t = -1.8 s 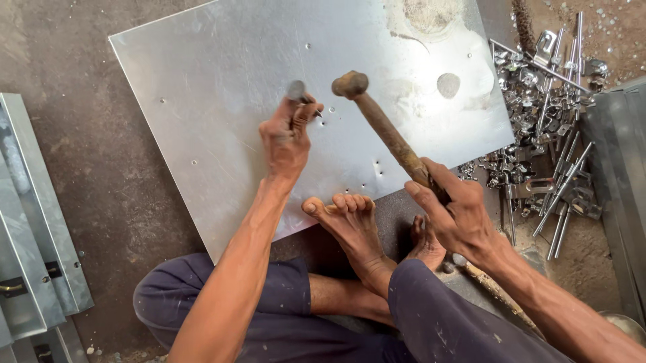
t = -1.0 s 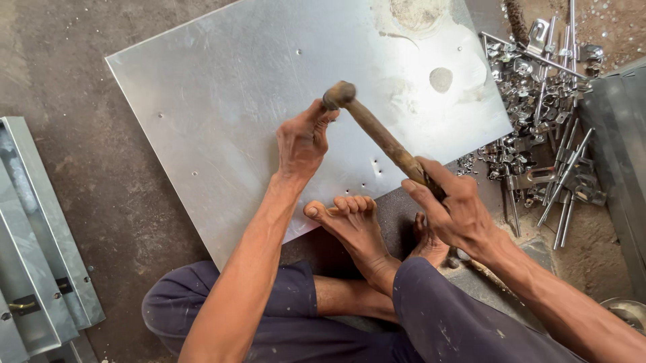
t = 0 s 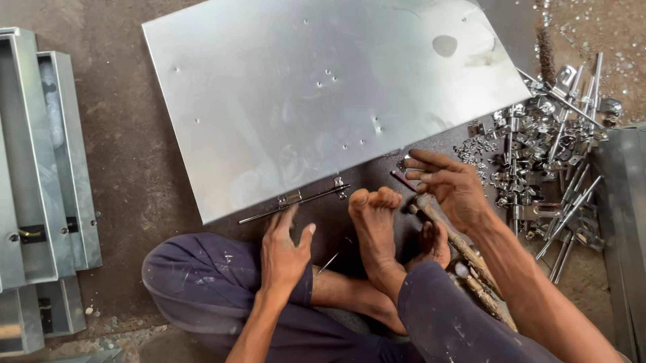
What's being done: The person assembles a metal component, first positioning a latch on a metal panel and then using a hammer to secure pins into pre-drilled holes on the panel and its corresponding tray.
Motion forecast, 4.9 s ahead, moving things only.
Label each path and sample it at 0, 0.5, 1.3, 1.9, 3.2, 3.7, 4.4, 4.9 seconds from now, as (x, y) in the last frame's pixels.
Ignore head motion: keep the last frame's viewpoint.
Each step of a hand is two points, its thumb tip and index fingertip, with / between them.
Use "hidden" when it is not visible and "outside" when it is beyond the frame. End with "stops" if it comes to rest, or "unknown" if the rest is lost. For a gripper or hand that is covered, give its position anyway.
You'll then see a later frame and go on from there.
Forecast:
latch bolt rod with hasp: (295, 204) (295, 204) (293, 229) (307, 226) (297, 220) stops
small chrome guide bracket: (341, 188) (341, 188) (330, 202) (320, 214) (366, 196) (369, 179) (357, 139) (358, 137)
left hand: (314, 225)/(294, 202) (321, 238)/(304, 210) (290, 237)/(288, 220) (321, 228)/(319, 215) (360, 209)/(362, 195) (359, 190)/(362, 178) (347, 135)/(349, 131) (349, 137)/(346, 133)
right hand: (429, 174)/(420, 150) (471, 170)/(476, 157) (439, 163)/(442, 158) (402, 200)/(401, 192) (378, 191)/(374, 185) (383, 170)/(375, 164) (373, 134)/(372, 130) (371, 133)/(372, 126)

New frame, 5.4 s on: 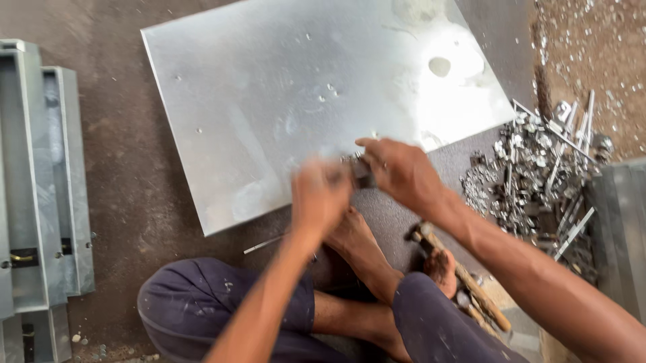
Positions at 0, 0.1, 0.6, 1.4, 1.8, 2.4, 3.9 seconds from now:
galvanized metal tray panel: (321, 91) (321, 91) outside (292, 92) (292, 89) (281, 57) (288, 114)
wooden-handled hammer: (459, 272) (459, 272) (459, 272) (459, 272) (459, 272) (459, 272) (424, 219)
rectangular steel block: (365, 179) (365, 179) (365, 179) hidden hidden (353, 155) hidden
left hand: (349, 183)/(349, 187) (347, 240)/(348, 233) (321, 155)/(320, 160) (322, 177)/(329, 178) (329, 162)/(333, 168) (322, 104)/(318, 107) (343, 203)/(326, 185)
right hand: (370, 160)/(360, 142) (365, 174)/(352, 144) (409, 44)/(434, 31) (397, 156)/(366, 160) (383, 166)/(355, 166) (327, 144)/(366, 117) (447, 259)/(440, 251)

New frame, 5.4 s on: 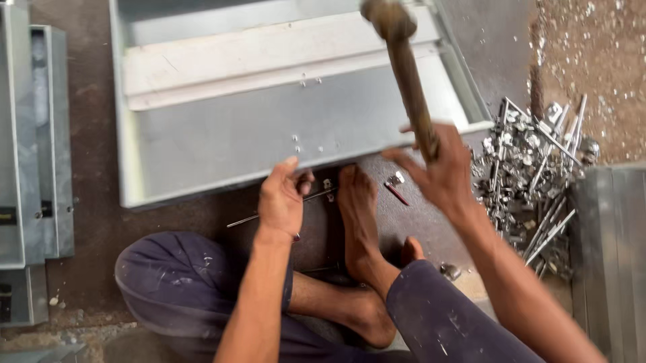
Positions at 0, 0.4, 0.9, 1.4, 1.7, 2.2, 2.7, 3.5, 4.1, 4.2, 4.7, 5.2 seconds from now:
galvanized metal tray panel: (293, 81) (295, 66) (300, 56) (300, 56) (297, 48) (300, 57) (325, 52) (325, 52) (325, 52) (325, 52) (325, 52) (332, 56)
wooden-handled hammer: (409, 86) (428, 88) (391, 159) (426, 154) (430, 161) (432, 220) (446, 223) (446, 223) (446, 223) hidden hidden hidden
small chrome staple bracket: (396, 178) (396, 178) (396, 178) (396, 178) (396, 178) (396, 178) (432, 174) (421, 163) (407, 162) (404, 167) (412, 175) (416, 150)
left hand: (288, 165)/(294, 166) (328, 153)/(322, 161) (312, 155)/(296, 141) (313, 157)/(284, 133) (310, 154)/(286, 130) (333, 158)/(324, 160) (379, 182)/(402, 175) (391, 180)/(387, 173) (375, 180)/(377, 176) (373, 180)/(376, 175) (374, 185)/(376, 179) (319, 130)/(336, 118)
right hand: (392, 161)/(413, 139) (403, 140)/(418, 139) (401, 214)/(399, 221) (400, 209)/(402, 205) (413, 214)/(417, 217) (446, 257)/(455, 262) (450, 173)/(452, 162) (453, 153)/(458, 150) (406, 182)/(402, 172) (411, 179)/(408, 169) (384, 188)/(384, 175) (374, 159)/(371, 142)

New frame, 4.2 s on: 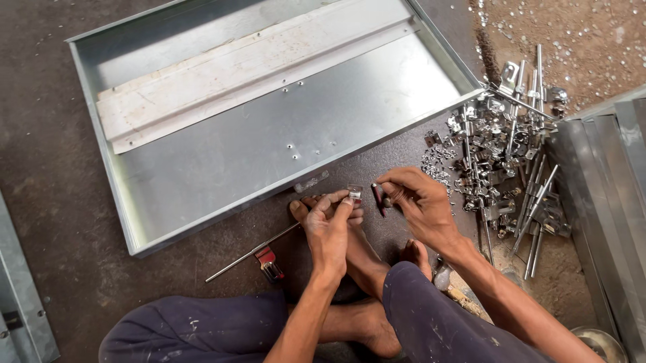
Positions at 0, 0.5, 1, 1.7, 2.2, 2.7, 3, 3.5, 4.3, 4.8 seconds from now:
galvanized metal tray panel: (264, 93) (264, 93) (273, 95) (198, 35) (206, 63) (279, 129) (275, 114) (258, 83) (255, 122) (270, 132)
wooden-handled hammer: hidden hidden hidden hidden hidden hidden hidden hidden (420, 232) (321, 214)
small chrome guide bracket: hidden hidden hidden outside (270, 4) hidden hidden hidden hidden hidden
small chrome staple bracket: (354, 194) (353, 204) (326, 182) (204, 20) (217, 55) hidden hidden hidden hidden hidden
left hand: (349, 198)/(352, 192) (348, 205)/(349, 198) (277, 168)/(290, 154) (198, 17)/outside (198, 42)/outside (304, 238)/(300, 225) (282, 201)/(286, 191) (263, 166)/(267, 156) (306, 220)/(302, 210) (302, 225)/(300, 213)
right hand: (384, 189)/(379, 179) (361, 205)/(357, 192) (338, 183)/(333, 166) (220, 29)/(222, 8) (229, 62)/(250, 37) (344, 165)/(348, 173) (337, 175)/(340, 178) (323, 139)/(327, 133) (453, 258)/(453, 247) (369, 237)/(378, 248)

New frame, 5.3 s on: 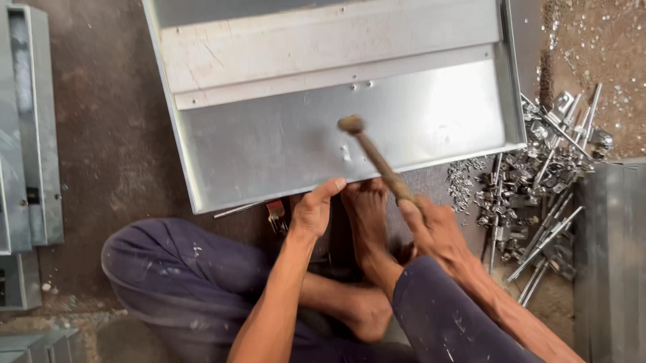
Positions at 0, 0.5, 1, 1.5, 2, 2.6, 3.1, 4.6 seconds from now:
galvanized metal tray panel: (338, 81) (336, 74) (370, 63) (365, 1) (374, 33) (347, 29) (343, 23) outside
wooden-handled hammer: (378, 164) (490, 257) (464, 196) (467, 182) (459, 186) (453, 189) (380, 149) (423, 150)
left hand: (340, 179)/(344, 169) (337, 178)/(338, 163) (354, 151)/(356, 144) (337, 53)/(348, 47) (354, 139)/(368, 142) (237, 103)/(199, 116) (241, 107)/(213, 110) (260, 102)/(280, 51)
right hand: (409, 204)/(409, 215) (419, 223)/(422, 210) (466, 230)/(478, 226) (325, 104)/(334, 91) (383, 147)/(387, 121) (470, 229)/(477, 225) (414, 190)/(412, 209) (424, 192)/(426, 178)

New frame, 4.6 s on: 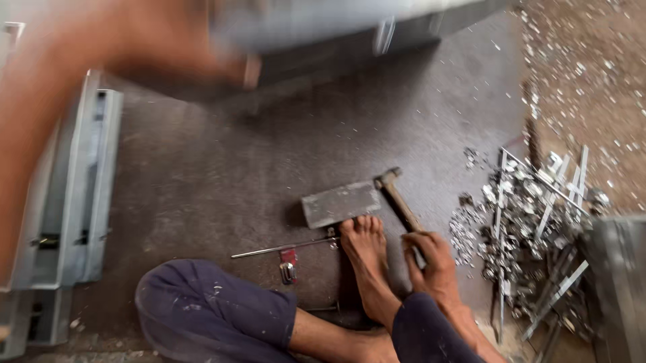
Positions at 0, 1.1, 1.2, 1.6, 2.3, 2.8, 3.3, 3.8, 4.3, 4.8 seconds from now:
galvanized metal tray panel: (333, 35) (378, 125) (370, 136) (366, 138) (349, 159) stops
wooden-handled hammer: (404, 212) (450, 266) (454, 270) (454, 270) hidden hidden hidden hidden hidden hidden
latch bolt rod with hasp: (286, 248) (245, 244) (246, 222) (262, 215) (313, 187) (332, 158) (305, 150) (308, 152) stops
small chrome guide bracket: hidden (303, 100) (299, 113) (299, 112) (268, 149) stops
small chrome staple bracket: hidden (310, 118) (303, 136) (300, 138) (273, 177) (273, 177) hidden hidden hidden hidden
left hand: (271, 174)/(287, 138) (271, 236)/(275, 227) (257, 210)/(256, 205) (282, 185)/(284, 176) (350, 185)/(352, 180) (357, 161)/(361, 160) (323, 148)/(321, 145) (329, 152)/(327, 145) stops
right hand: (407, 248)/(407, 236) (407, 241)/(401, 243) (411, 282)/(410, 284) (472, 213)/(487, 205) (471, 173)/(478, 176) (486, 171)/(485, 170) (418, 147)/(417, 144) (336, 142)/(335, 144) (334, 141)/(338, 138) (337, 138)/(333, 137)

